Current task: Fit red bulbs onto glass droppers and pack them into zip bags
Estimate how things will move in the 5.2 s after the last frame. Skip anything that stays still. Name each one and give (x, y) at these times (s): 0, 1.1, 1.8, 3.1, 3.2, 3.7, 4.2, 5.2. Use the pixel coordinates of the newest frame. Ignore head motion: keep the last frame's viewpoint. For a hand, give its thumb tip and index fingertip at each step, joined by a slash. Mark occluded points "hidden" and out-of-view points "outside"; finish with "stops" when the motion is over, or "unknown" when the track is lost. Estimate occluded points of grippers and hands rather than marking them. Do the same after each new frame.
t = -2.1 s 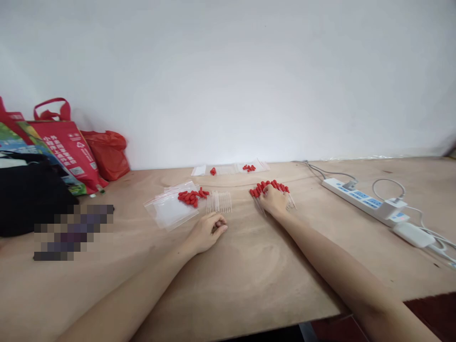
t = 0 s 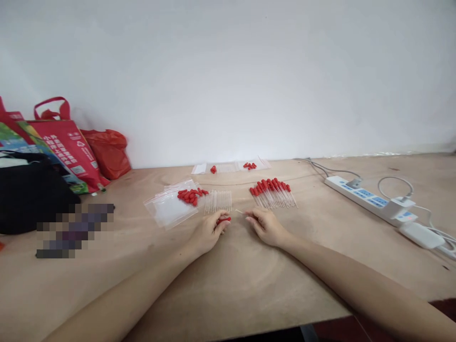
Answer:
glass dropper tube: (242, 213) (239, 226) (237, 224) hidden hidden hidden hidden hidden
left hand: (228, 221)/(230, 219) (231, 229)/(233, 233) (229, 226)/(234, 223) (188, 194)/(185, 194) (189, 192)/(186, 195) (190, 186)/(190, 188) (228, 222)/(231, 223) (231, 227)/(234, 233)
right hand: (249, 219)/(244, 218) (245, 226)/(237, 227) (242, 226)/(239, 227) (233, 197)/(237, 199) (232, 197)/(236, 200) (252, 206)/(253, 208) (246, 221)/(242, 222) (244, 226)/(243, 229)

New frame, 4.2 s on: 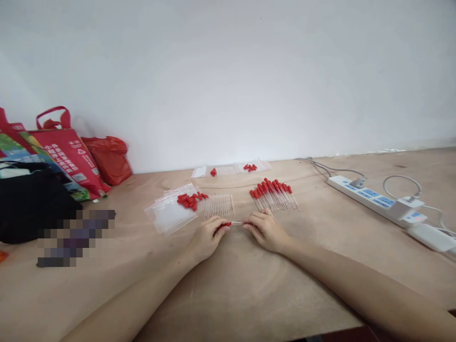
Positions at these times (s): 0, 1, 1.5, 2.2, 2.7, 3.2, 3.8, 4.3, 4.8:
red rubber bulb: (226, 224) (228, 233) (224, 233) (226, 228) (247, 192) stops
glass dropper tube: hidden hidden hidden hidden hidden hidden (236, 198) (245, 215) (243, 218)
left hand: (227, 227)/(231, 227) (230, 233)/(233, 238) (231, 234)/(232, 237) (230, 231)/(232, 232) (221, 226)/(218, 230) (222, 226)/(219, 231) (211, 215)/(210, 218) (197, 192)/(197, 195) (225, 224)/(232, 221)
right hand: (246, 226)/(242, 226) (244, 231)/(243, 233) (243, 231)/(245, 236) (241, 232)/(241, 233) (254, 200)/(252, 199) (243, 201)/(243, 202) (244, 209)/(241, 205) (256, 219)/(245, 215) (251, 221)/(246, 220)

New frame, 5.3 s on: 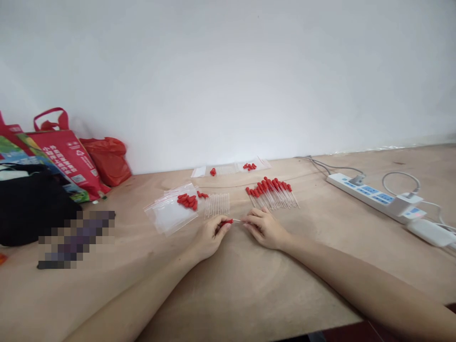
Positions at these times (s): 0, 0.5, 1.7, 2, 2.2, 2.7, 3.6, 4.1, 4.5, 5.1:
red rubber bulb: (228, 221) (228, 230) (260, 191) hidden hidden hidden hidden hidden hidden hidden
glass dropper tube: (239, 221) (238, 228) (267, 198) hidden hidden hidden hidden hidden hidden hidden
glass dropper tube: hidden hidden hidden hidden hidden hidden (235, 195) (243, 220) (241, 222) (242, 231)
left hand: (229, 225)/(233, 224) (231, 231)/(234, 233) (226, 228)/(228, 218) (227, 227)/(229, 227) (227, 228)/(230, 227) (197, 206)/(194, 206) (225, 228)/(227, 228) (230, 226)/(233, 223) (229, 226)/(234, 224) (234, 234)/(237, 237)
right hand: (246, 226)/(239, 224) (248, 228)/(238, 227) (267, 199)/(263, 195) (264, 195)/(264, 193) (258, 194)/(259, 192) (229, 201)/(233, 198) (237, 198)/(236, 199) (256, 226)/(251, 226) (251, 227)/(247, 227) (252, 230)/(245, 231)

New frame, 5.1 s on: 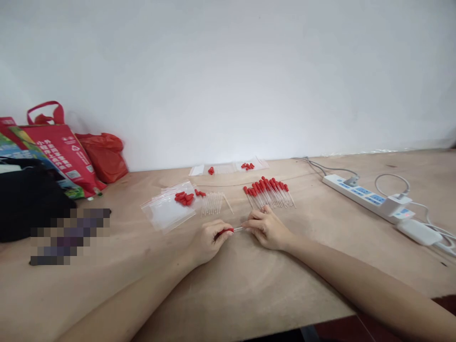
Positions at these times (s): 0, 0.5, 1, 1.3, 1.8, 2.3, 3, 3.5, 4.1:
red rubber bulb: (227, 231) (226, 233) (228, 228) (243, 198) (242, 189) hidden hidden hidden hidden
glass dropper tube: (239, 229) (239, 231) (239, 227) (253, 205) hidden hidden hidden hidden hidden
glass dropper tube: hidden hidden hidden hidden hidden hidden (238, 201) (243, 208) (240, 214)
left hand: (231, 232)/(234, 234) (233, 234)/(234, 238) (234, 229)/(235, 231) (225, 228)/(228, 220) (225, 230)/(228, 230) (189, 201)/(191, 197) (193, 203)/(202, 195) (194, 201)/(196, 200) (205, 209)/(212, 202)
right hand: (249, 228)/(242, 229) (246, 231)/(245, 236) (243, 227)/(240, 229) (257, 211)/(253, 211) (246, 196)/(247, 194) (229, 203)/(232, 200) (248, 214)/(243, 207) (250, 214)/(249, 215) (249, 217)/(248, 220)

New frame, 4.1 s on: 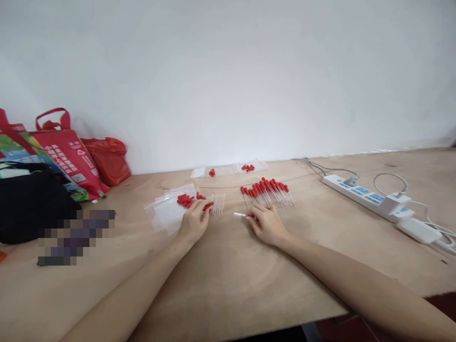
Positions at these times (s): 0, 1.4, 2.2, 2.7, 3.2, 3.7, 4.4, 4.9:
red rubber bulb: (209, 205) (228, 226) (229, 222) (250, 191) hidden hidden hidden hidden
glass dropper tube: (241, 215) (238, 225) (239, 225) hidden hidden hidden hidden hidden
red rubber bulb: hidden (209, 214) (209, 214) (209, 214) (210, 212) (217, 208) (226, 207) (226, 215)
left hand: (207, 210)/(214, 203) (231, 227)/(235, 231) (231, 225)/(234, 221) (202, 210)/(202, 207) (211, 215)/(207, 216) (217, 209)/(215, 214) (224, 211)/(223, 213) (224, 219)/(229, 216)
right hand: (250, 218)/(248, 220) (248, 224)/(242, 227) (246, 227)/(248, 234) (250, 196)/(250, 194) (228, 200)/(230, 201) (230, 205)/(232, 203) (260, 215)/(255, 210) (248, 222)/(244, 223)

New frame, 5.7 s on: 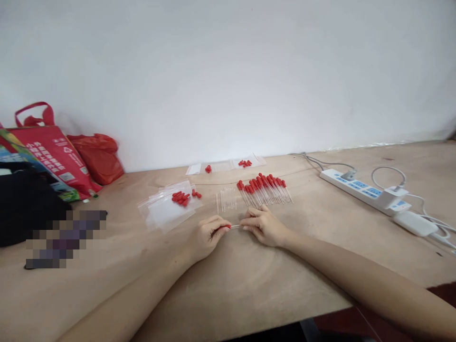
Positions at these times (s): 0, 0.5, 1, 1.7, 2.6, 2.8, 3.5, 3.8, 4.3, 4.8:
red rubber bulb: hidden hidden hidden hidden (217, 186) (217, 186) (220, 175) (220, 203) (221, 219) (219, 216)
glass dropper tube: hidden hidden hidden hidden hidden hidden hidden (244, 205) (236, 214) (233, 216)
left hand: (227, 226)/(233, 229) (230, 231)/(233, 233) (228, 226)/(233, 224) (186, 192)/(180, 185) (206, 196)/(203, 191) (203, 193)/(203, 191) (219, 178)/(225, 174) (223, 206)/(220, 202) (226, 225)/(218, 221) (226, 221)/(223, 214)
right hand: (245, 226)/(237, 227) (242, 228)/(243, 235) (245, 228)/(240, 227) (256, 193)/(255, 196) (242, 197)/(243, 198) (237, 196)/(240, 198) (241, 195)/(243, 196) (251, 207)/(245, 204) (246, 219)/(240, 218) (243, 221)/(236, 220)

